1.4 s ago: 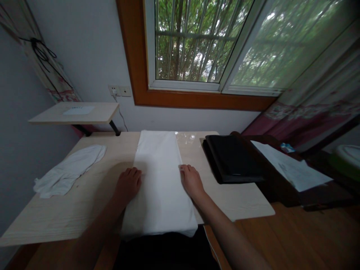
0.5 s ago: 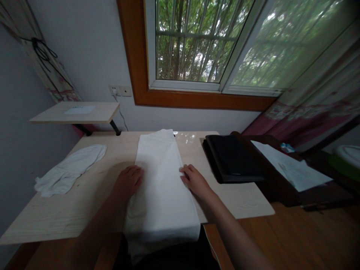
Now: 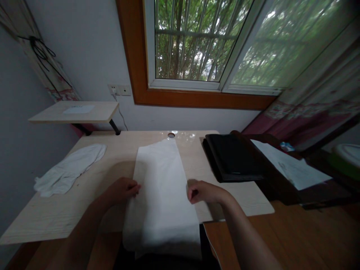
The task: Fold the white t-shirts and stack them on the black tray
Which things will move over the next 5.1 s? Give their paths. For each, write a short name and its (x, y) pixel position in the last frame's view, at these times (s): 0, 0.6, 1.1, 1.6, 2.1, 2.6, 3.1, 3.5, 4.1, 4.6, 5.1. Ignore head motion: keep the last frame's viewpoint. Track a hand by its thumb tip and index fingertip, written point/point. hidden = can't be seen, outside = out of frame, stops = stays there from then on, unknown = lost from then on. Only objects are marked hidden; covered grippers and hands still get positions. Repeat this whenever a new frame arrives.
left hand: (140, 186)/(135, 194) (140, 159)/(137, 151) (140, 158)/(144, 151) (141, 153)/(139, 146) (140, 149)/(138, 145) (146, 155)/(150, 151) (149, 157)/(150, 149) (149, 157)/(150, 149) (154, 165)/(157, 158) (150, 173)/(152, 163) (145, 171)/(148, 161)
right hand: (191, 202)/(191, 200) (175, 166)/(173, 166) (166, 145)/(160, 140) (163, 144)/(164, 142) (167, 140)/(168, 139) (156, 152)/(155, 146) (170, 151)/(172, 143) (180, 153)/(181, 146) (180, 164)/(176, 158) (178, 166)/(176, 157) (163, 164)/(164, 154)

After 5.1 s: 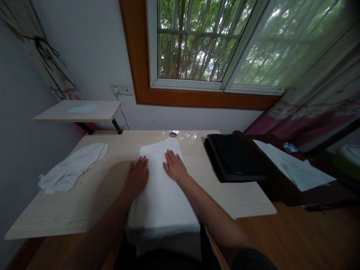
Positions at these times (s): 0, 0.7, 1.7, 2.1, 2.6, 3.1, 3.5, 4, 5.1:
white t-shirt: (162, 195) (163, 196) (162, 185) stops
left hand: (147, 170)/(150, 160) (147, 179)/(151, 170) (142, 160)/(145, 153) (149, 152)/(152, 147) (151, 152)/(152, 145) (148, 153)/(149, 145) (162, 160)/(165, 152) (151, 167)/(151, 157) (144, 169)/(144, 159)
right hand: (165, 163)/(166, 154) (180, 176)/(178, 166) (173, 154)/(174, 147) (182, 149)/(183, 143) (168, 152)/(169, 144) (176, 153)/(178, 146) (181, 155)/(182, 148) (181, 155)/(183, 148) (181, 168)/(181, 159)

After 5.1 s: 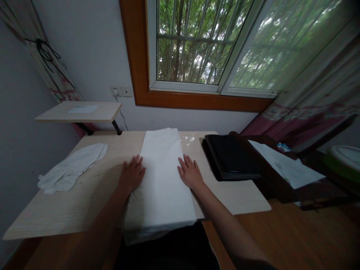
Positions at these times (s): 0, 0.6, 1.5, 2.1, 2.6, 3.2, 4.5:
left hand: (143, 169)/(143, 159) (143, 170)/(147, 163) (144, 152)/(146, 148) (145, 156)/(146, 148) (146, 155)/(146, 147) (146, 156)/(146, 148) (139, 169)/(142, 160)
right hand: (179, 168)/(180, 159) (183, 168)/(182, 160) (178, 150)/(177, 144) (177, 149)/(176, 141) (169, 149)/(172, 142) (181, 153)/(181, 147) (178, 168)/(177, 159)

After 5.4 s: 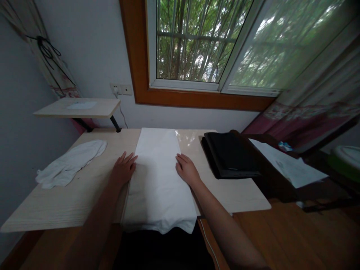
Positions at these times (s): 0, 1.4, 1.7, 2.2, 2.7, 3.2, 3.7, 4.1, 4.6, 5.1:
left hand: (135, 164)/(137, 157) (136, 162)/(141, 156) (137, 158)/(142, 151) (138, 148)/(143, 143) (137, 155)/(139, 148) (150, 164)/(150, 155) (131, 167)/(132, 166) (137, 172)/(133, 172) (134, 174)/(131, 176) (135, 181)/(130, 169)
right hand: (178, 164)/(175, 157) (180, 162)/(179, 155) (179, 157)/(178, 150) (179, 148)/(178, 142) (181, 153)/(181, 147) (161, 162)/(162, 153) (180, 166)/(178, 158) (180, 166)/(178, 158) (179, 167)/(177, 160) (179, 169)/(176, 161)

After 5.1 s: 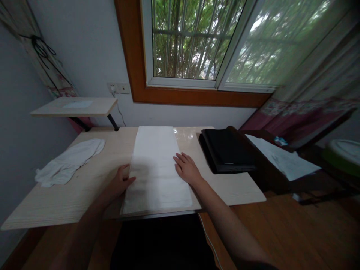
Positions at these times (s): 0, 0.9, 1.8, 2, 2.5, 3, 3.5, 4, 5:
white t-shirt: (156, 171) (155, 171) (156, 170) (156, 171) (156, 170) (157, 170) (155, 175) (156, 155) (158, 166)
left hand: (134, 177)/(129, 166) (127, 189)/(128, 187) (128, 173)/(134, 165) (122, 176)/(130, 168) (128, 179)/(137, 169) (132, 180)/(139, 177) (126, 182)/(126, 188) (132, 163)/(127, 155) unknown
right hand: (177, 166)/(174, 158) (176, 169)/(175, 160) (181, 167)/(177, 160) (186, 169)/(181, 163) (184, 178)/(178, 171) (183, 176)/(179, 177) (188, 171)/(186, 173) (176, 163)/(178, 154) (176, 164)/(174, 164)

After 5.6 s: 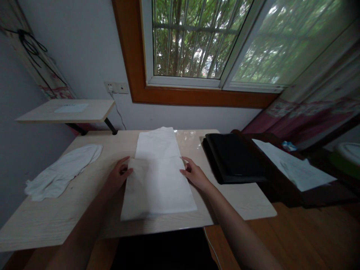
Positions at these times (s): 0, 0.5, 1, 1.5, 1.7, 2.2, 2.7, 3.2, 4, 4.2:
white t-shirt: (158, 175) (158, 183) (157, 188) (158, 185) (157, 190) (157, 191) (157, 183) (157, 196) (156, 190) (155, 184)
left hand: (132, 169)/(129, 158) (132, 171)/(132, 161) (132, 172)/(129, 159) (137, 164)/(133, 153) (135, 167)/(133, 157) (132, 160)/(131, 149) (139, 159)/(133, 147) (136, 168)/(134, 155) (136, 151)/(131, 143) (134, 149)/(129, 142)
right hand: (182, 171)/(181, 159) (183, 181)/(181, 173) (181, 173)/(180, 173) (182, 168)/(180, 161) (183, 172)/(180, 166) (185, 164)/(184, 164) (177, 161)/(177, 152) (179, 171)/(178, 170) (177, 149)/(174, 150) (177, 147)/(174, 145)

